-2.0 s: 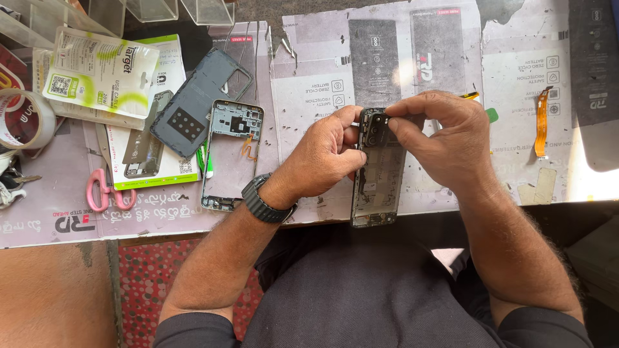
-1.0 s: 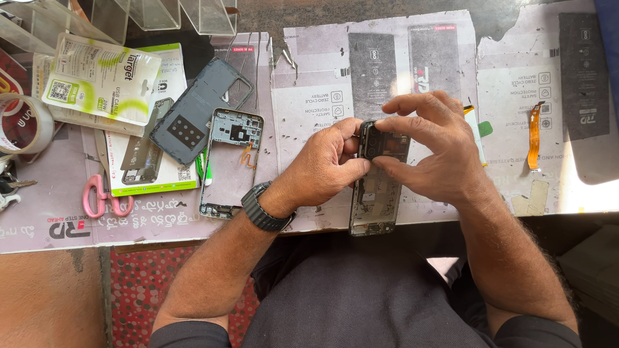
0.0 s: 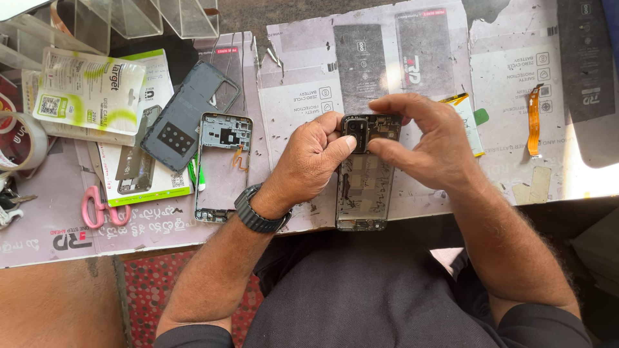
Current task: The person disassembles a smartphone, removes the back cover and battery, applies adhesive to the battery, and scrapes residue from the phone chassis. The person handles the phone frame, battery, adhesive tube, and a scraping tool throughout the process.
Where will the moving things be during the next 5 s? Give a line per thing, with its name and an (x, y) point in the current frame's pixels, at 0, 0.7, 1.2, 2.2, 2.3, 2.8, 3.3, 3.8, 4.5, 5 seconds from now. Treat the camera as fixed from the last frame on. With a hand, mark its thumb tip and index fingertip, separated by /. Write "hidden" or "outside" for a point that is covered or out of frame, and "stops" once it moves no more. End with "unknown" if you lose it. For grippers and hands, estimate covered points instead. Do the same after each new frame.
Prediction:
open phone chassis with circuit board: (368, 172) (369, 174) (367, 176) (381, 171) (382, 170) (370, 168) (369, 168) (369, 169) (373, 162) (377, 163)
left hand: (352, 140)/(361, 133) (356, 140)/(364, 127) (361, 144)/(366, 133) (359, 149)/(362, 143) (362, 150)/(365, 142) (352, 139)/(355, 132) (352, 140)/(357, 130) (353, 143)/(354, 130) (350, 147)/(359, 109) (214, 100)/(184, 69)
right hand: (372, 144)/(374, 106) (367, 148)/(370, 115) (367, 156)/(375, 125) (373, 147)/(377, 118) (375, 147)/(379, 121) (363, 161)/(364, 110) (356, 155)/(354, 113) (361, 158)/(356, 113) (367, 145)/(364, 110) (363, 141)/(367, 107)

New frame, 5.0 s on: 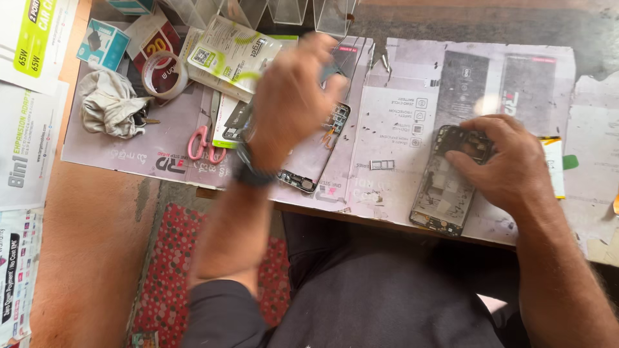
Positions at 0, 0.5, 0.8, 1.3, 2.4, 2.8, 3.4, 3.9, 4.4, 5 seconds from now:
small black camera lens cover: (450, 141) (450, 140) (477, 150) (527, 135) (479, 128) (476, 129) (477, 130) (466, 141) (455, 132) (455, 136)
phone back cover, bronze outside and gray inside: (303, 88) (305, 85) (299, 70) (408, 123) (450, 158) (450, 164) (451, 163) (455, 196) (464, 176) (457, 179)
left hand: (338, 81)/(327, 49) (311, 85)/(300, 49) (311, 65)/(305, 38) (413, 109)/(418, 98) (444, 154)/(465, 127) (462, 150)/(469, 127) (459, 148)/(462, 122) (446, 125)/(474, 101) (457, 122)/(457, 108) (455, 135)/(464, 126)
right hand: (449, 156)/(462, 127) (451, 148)/(462, 145) (482, 146)/(500, 149) (519, 155)/(523, 147) (481, 142)/(488, 132) (478, 143)/(495, 136) (483, 143)/(499, 129) (487, 155)/(492, 145) (520, 145)/(487, 133) (475, 156)/(477, 133)

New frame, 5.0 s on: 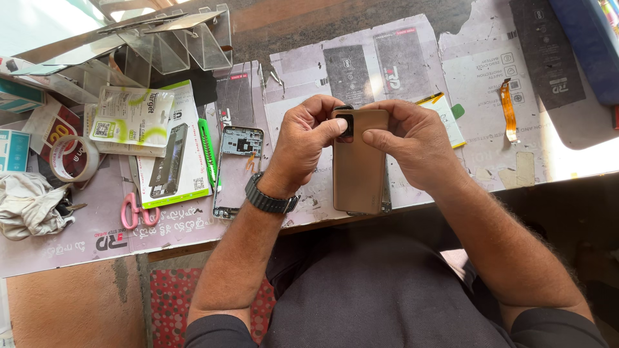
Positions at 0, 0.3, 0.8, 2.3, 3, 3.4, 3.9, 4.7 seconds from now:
small black camera lens cover: (344, 126) (347, 124) (349, 126) (367, 113) hidden hidden hidden hidden
phone back cover, bronze outside and gray inside: (360, 161) (357, 159) (363, 159) (379, 153) (350, 11) (344, 57) (348, 54) (376, 69)
left hand: (343, 124)/(348, 114) (345, 125)/(350, 119) (345, 122)/(351, 117) (281, 108)/(291, 97) (222, 166)/(195, 154) (244, 165)/(212, 148) (268, 171)/(229, 148) (257, 210)/(232, 192)
right hand: (367, 136)/(362, 116) (370, 131)/(367, 110) (372, 129)/(369, 105) (377, 117)/(376, 96) (353, 7)/(347, 7) (341, 56)/(345, 47) (330, 78)/(340, 49) (297, 137)/(292, 127)

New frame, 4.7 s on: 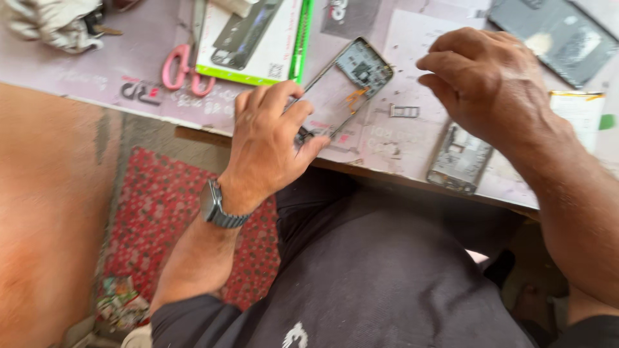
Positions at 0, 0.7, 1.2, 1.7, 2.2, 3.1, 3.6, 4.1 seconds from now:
phone back cover, bronze outside and gray inside: (551, 31) (551, 31) (551, 31) (551, 31) (551, 31) (551, 31) (551, 31) (546, 50)
hollow phone mid-frame: (339, 95) (330, 94) (378, 94) (382, 82) (399, 96) (280, 29) (295, 32) (281, 41)
left hand: (325, 141)/(310, 108) (326, 135)/(301, 83) (342, 136)/(345, 107) (327, 84)/(383, 104) (343, 95)/(398, 117) (253, 18)/(251, 17) (259, 30)/(253, 6) (389, 130)/(382, 124)
right hand: (420, 79)/(422, 64) (423, 98)/(430, 78) (426, 104)/(437, 57) (442, 99)/(448, 60) (465, 65)/(446, 68) (522, 122)/(528, 108) (558, 106)/(565, 100) (549, 89)/(576, 49)

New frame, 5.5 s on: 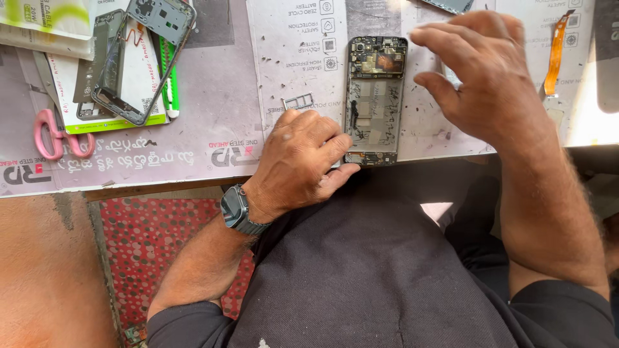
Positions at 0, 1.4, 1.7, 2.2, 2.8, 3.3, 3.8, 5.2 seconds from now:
white phone battery with yellow edges: (487, 58) (487, 58) (487, 58) (487, 58) (487, 58) (487, 58) (483, 73) (483, 81)
left hand: (355, 170)/(349, 145) (358, 171)/(345, 144) (298, 138)/(264, 103) (157, 156)/(36, 119) (291, 196)/(207, 119) (296, 180)/(205, 91) (293, 170)/(214, 93) (316, 124)/(243, 68)
right hand: (419, 78)/(418, 42) (395, 161)/(406, 124) (391, 168)/(398, 116) (423, 160)/(446, 108) (390, 162)/(408, 113) (463, 106)/(513, 79) (461, 108)/(531, 48) outside

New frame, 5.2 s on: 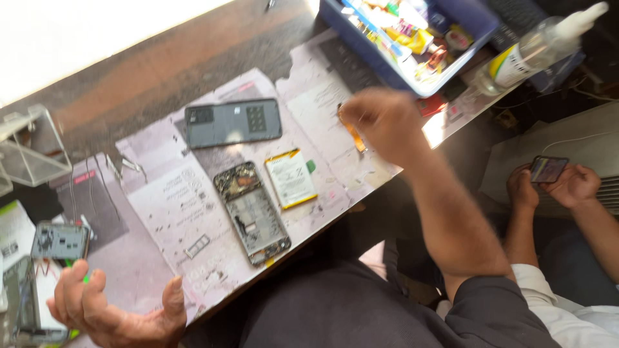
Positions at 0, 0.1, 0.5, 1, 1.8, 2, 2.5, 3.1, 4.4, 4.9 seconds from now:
yellow adhesive tube: (406, 34) (406, 34) (406, 34) (423, 26) (432, 113) (439, 181) (407, 180) (400, 199) (500, 187) (457, 188)
small white tube cap: hidden hidden hidden hidden hidden (359, 124) (334, 171) (309, 175) (340, 165) (340, 162)
left hand: (181, 279)/(101, 274) (181, 278)/(106, 273) (181, 270)/(117, 265) (179, 269)/(119, 265) (266, 220)/(254, 198) (288, 179)/(277, 160) (305, 189)/(285, 161) (310, 164)/(305, 181) (329, 162)/(330, 154) (295, 213)/(273, 159)
right hand: (347, 116)/(349, 111) (396, 44)/(402, 31) (413, 42)/(423, 20) (411, 37)/(418, 20) unknown

